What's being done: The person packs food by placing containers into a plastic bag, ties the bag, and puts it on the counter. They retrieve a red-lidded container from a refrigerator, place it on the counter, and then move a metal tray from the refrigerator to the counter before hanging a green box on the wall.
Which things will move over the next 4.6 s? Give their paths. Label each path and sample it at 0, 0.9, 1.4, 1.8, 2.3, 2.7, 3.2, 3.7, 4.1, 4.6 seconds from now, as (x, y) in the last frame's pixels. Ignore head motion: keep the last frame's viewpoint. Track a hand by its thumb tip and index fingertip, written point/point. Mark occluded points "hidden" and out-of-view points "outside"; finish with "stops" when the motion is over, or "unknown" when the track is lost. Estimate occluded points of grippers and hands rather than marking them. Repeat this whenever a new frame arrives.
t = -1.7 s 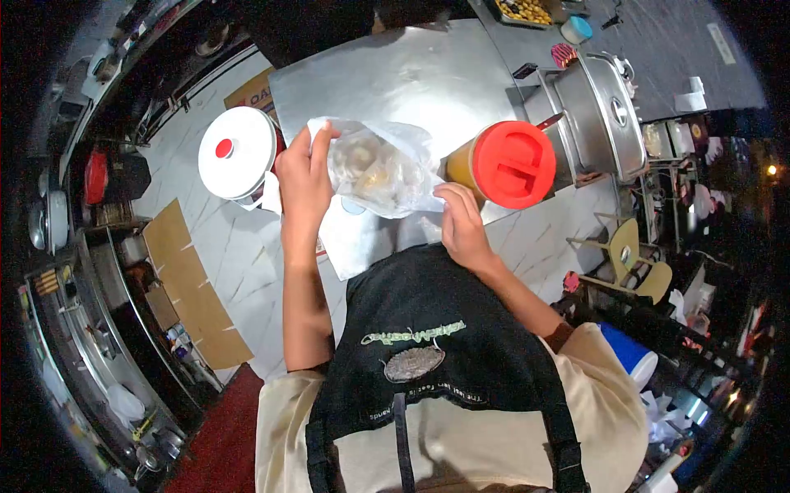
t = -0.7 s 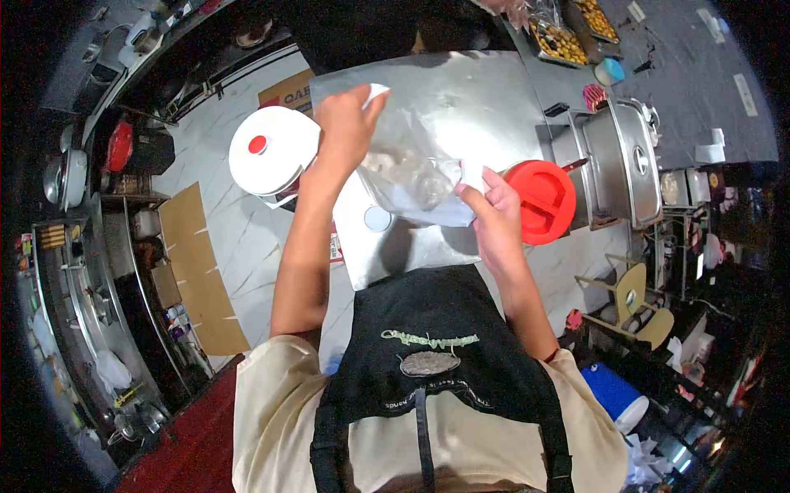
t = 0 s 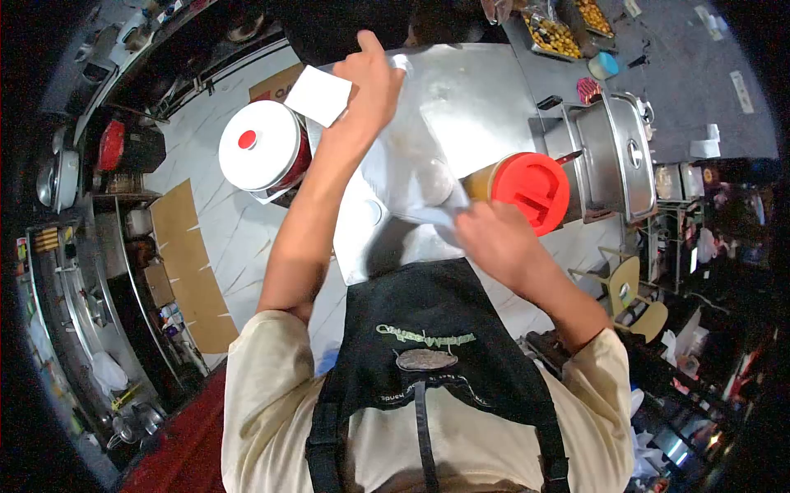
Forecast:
white plastic bag of food: (413, 166) (460, 219) (439, 214) (431, 188) (417, 192) (420, 189) (419, 190) (414, 186) (408, 192) (404, 188)
white paper order slip: (318, 96) (366, 184) (346, 210) (315, 191) (300, 198) (310, 220) (296, 223) (328, 213) (354, 205) (351, 204)
left hand: (394, 72)/(374, 56) (424, 198)/(452, 142) (413, 183)/(414, 160) (396, 170)/(394, 167) (356, 170)/(359, 171) (374, 168)/(370, 168) (376, 186)/(367, 193) (424, 224)/(423, 219) (407, 199)/(410, 177) (406, 189)/(398, 165)
right hand: (455, 241)/(467, 226) (430, 199)/(447, 195) (420, 187)/(422, 184) (432, 197)/(430, 200) (467, 217)/(465, 228) (451, 220)/(454, 220) (443, 223)/(452, 223) (421, 192)/(433, 190) (431, 192)/(430, 181) (416, 190)/(424, 182)

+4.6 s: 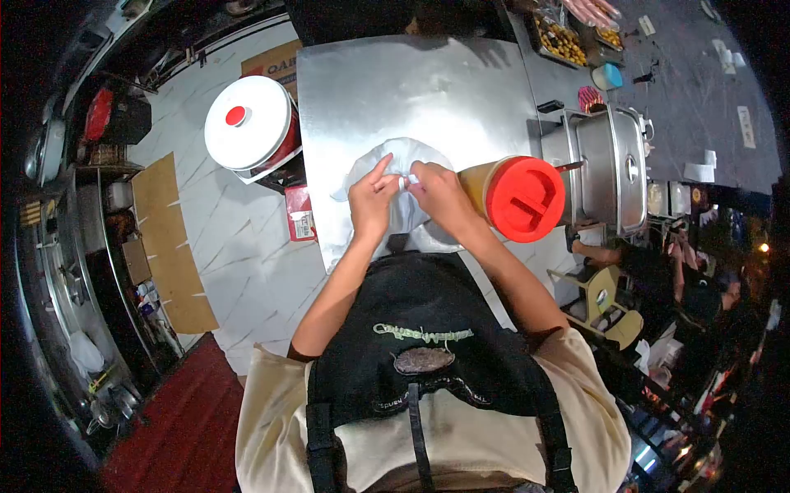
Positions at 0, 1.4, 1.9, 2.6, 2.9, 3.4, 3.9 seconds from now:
white paper order slip: (341, 194) (330, 224) (335, 241) (419, 236) (420, 213) (428, 133) (430, 152)
left hand: (400, 182)/(393, 156) (389, 199)/(394, 184) (389, 214)/(395, 200) (395, 205)/(404, 210) (398, 202)/(404, 203) (405, 158)/(404, 156) (403, 158)/(393, 159)
right hand: (411, 184)/(420, 177) (408, 200)/(412, 168) (338, 246)/(336, 225) (432, 238)/(432, 232) (451, 196)/(445, 162) (429, 152)/(424, 137) (433, 165)/(426, 151)

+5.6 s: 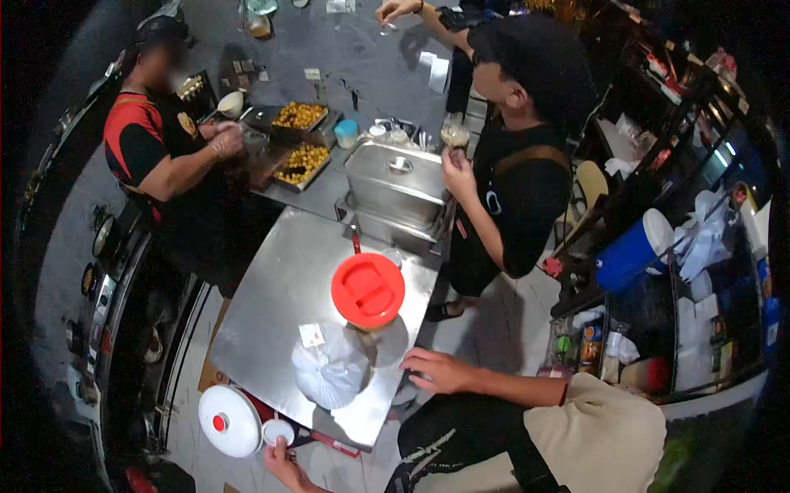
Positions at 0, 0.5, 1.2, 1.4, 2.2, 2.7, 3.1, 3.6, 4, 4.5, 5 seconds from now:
small round white lid: (278, 433) (475, 368) (561, 304) (587, 283) (612, 148) (581, 132) (584, 154) (579, 161) (564, 176) (579, 244) (531, 206)
green box of plastic gloves: hidden hidden (558, 202) (558, 202) (558, 202) (558, 202) (558, 202) (559, 205) (558, 200) (555, 203) (540, 175)
left hand: (279, 438)/(280, 443) (466, 379)/(455, 380) (535, 309)/(526, 307) (567, 290)/(560, 289) (604, 164)/(601, 164) (577, 145)/(574, 145) (582, 160)/(579, 163) (577, 167)/(575, 170) (562, 191)/(560, 193) (580, 255)/(580, 259) (526, 227)/(525, 227)
right hand: (413, 381)/(402, 368) (472, 367)/(465, 363) (543, 311)/(539, 309) (573, 293)/(569, 292) (598, 209)/(603, 214) (574, 201)/(574, 204) (566, 194)/(561, 186) (565, 203)/(563, 196) (566, 200)/(561, 191) (564, 201)/(556, 196) (544, 174)/(536, 175)

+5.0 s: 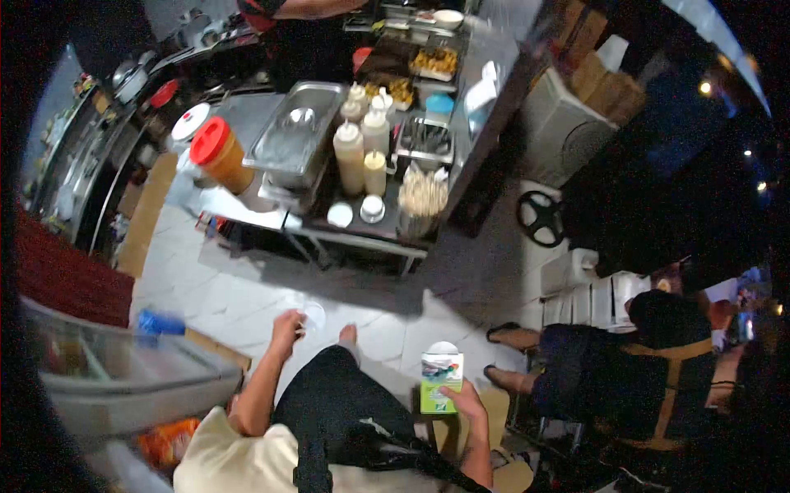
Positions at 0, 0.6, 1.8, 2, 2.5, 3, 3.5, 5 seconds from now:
small round white lid: (311, 317) (351, 137) (249, 104) (265, 42) outside (330, 17) (216, 111) (428, 343)
green box of plastic gloves: (442, 382) (356, 133) (248, 100) (273, 37) outside outside outside (396, 453)
left hand: (300, 317)/(304, 318) (332, 139)/(339, 135) (237, 104)/(236, 109) (257, 44)/(260, 44) outside (327, 8)/(334, 15) (207, 111)/(210, 113) (453, 336)/(453, 335)
right hand: (440, 388)/(443, 377) (372, 196)/(382, 177) outside outside outside outside outside (403, 476)/(409, 464)

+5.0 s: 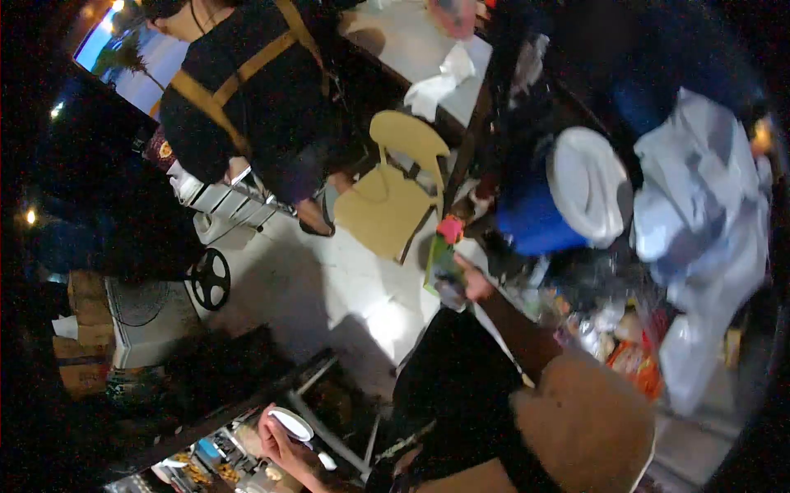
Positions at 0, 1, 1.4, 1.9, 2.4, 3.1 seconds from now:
small round white lid: (291, 424) (428, 396) (422, 395) (414, 391) (376, 408) (294, 467)
green box of plastic gloves: (444, 271) (360, 94) (378, 98) hidden hidden hidden
left hand: (269, 421)/(273, 410) (379, 373)/(384, 378) (373, 372)/(378, 376) (376, 380)/(382, 383) (379, 416)/(382, 416) (319, 479)/(320, 471)
right hand: (459, 245)/(444, 250) (372, 95)/(368, 97) (375, 85)/(384, 78) (383, 77)/(386, 70) (387, 274)/(373, 269) (298, 467)/(293, 463)

